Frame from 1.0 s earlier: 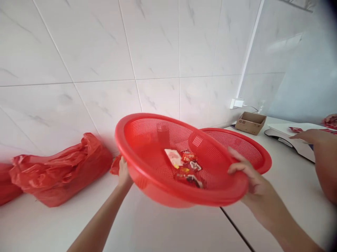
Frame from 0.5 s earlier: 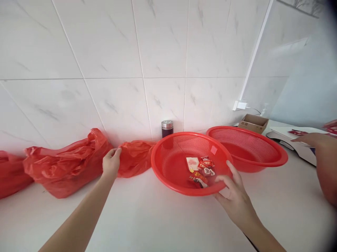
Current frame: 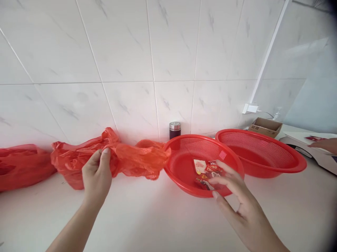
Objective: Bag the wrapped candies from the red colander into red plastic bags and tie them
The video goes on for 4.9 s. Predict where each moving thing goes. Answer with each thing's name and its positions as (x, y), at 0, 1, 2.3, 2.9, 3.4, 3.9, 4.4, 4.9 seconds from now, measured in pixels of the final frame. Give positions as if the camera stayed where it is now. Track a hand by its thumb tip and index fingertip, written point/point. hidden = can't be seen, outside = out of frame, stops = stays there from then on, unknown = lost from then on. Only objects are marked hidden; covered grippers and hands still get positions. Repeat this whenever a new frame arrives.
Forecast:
red plastic bag: (138, 160) (147, 222) (173, 235) (168, 239) (188, 240) (186, 242) (173, 238) (175, 239)
red and black wrapped candies: (204, 182) (204, 182) (204, 182) (204, 182) (204, 182) (202, 179) (180, 225) (185, 222)
left hand: (109, 151)/(111, 163) (108, 193)/(100, 192) unknown
right hand: (214, 195)/(209, 186) (184, 213)/(183, 209) outside outside outside (203, 188)/(198, 178) (181, 237)/(175, 217) (205, 176)/(197, 157)

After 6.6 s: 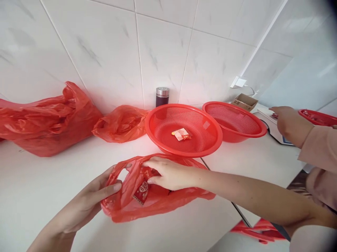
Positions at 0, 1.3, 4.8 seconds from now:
red plastic bag: (155, 190) (159, 185) (119, 194)
red wrapped candies with white labels: (143, 188) (149, 183) hidden
white and yellow candy packet: (181, 134) (167, 126) hidden
left hand: (123, 184)/(132, 161) (124, 181)/(126, 154) unknown
right hand: (149, 182)/(140, 170) (174, 131)/(172, 133) (147, 194)/(144, 181)

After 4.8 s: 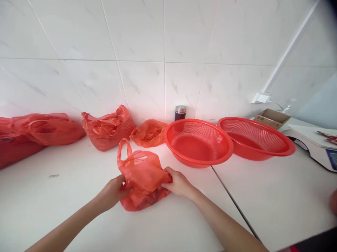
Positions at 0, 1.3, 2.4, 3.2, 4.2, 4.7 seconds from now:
red plastic bag: (143, 181) (144, 179) (139, 189) (135, 184) (135, 197) (141, 198)
right hand: (162, 186)/(161, 176) (151, 142)/(145, 129) (116, 146)/(118, 154) (140, 144)/(132, 141) (160, 171)/(164, 181) (146, 185)/(154, 179)

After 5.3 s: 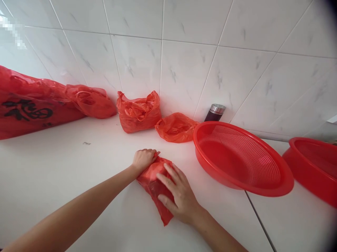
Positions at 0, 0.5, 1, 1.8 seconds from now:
red plastic bag: (158, 188) (155, 186) (158, 192) (156, 210)
left hand: (158, 156)/(153, 156) (162, 148)/(159, 153) (159, 164)/(160, 157) (121, 162)/(131, 165)
right hand: (163, 194)/(160, 174) (161, 204)/(158, 183) (171, 192)/(168, 188) (189, 173)/(194, 188)

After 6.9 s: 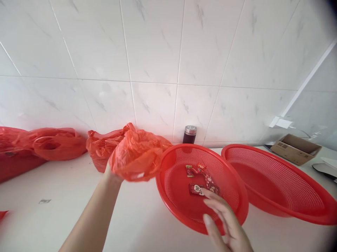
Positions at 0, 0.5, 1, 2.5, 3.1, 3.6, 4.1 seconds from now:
red plastic bag: (140, 155) (139, 195) outside outside outside outside outside
dark red wrapped candies: (203, 190) (203, 190) (203, 190) (203, 190) (203, 190) (198, 189) (213, 190)

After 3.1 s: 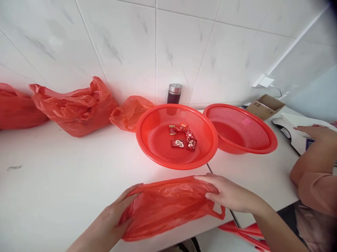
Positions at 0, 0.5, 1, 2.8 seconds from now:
red plastic bag: (170, 206) (168, 203) (166, 195) (163, 198)
dark red wrapped candies: (184, 144) (177, 141) (189, 139) (166, 188)
left hand: (128, 213)/(146, 189) (129, 208)/(141, 184) (132, 201)/(142, 179) (132, 193)/(136, 173)
right hand: (209, 195)/(194, 179) (174, 148)/(172, 140) (254, 130)/(244, 128) (188, 146)/(187, 140)

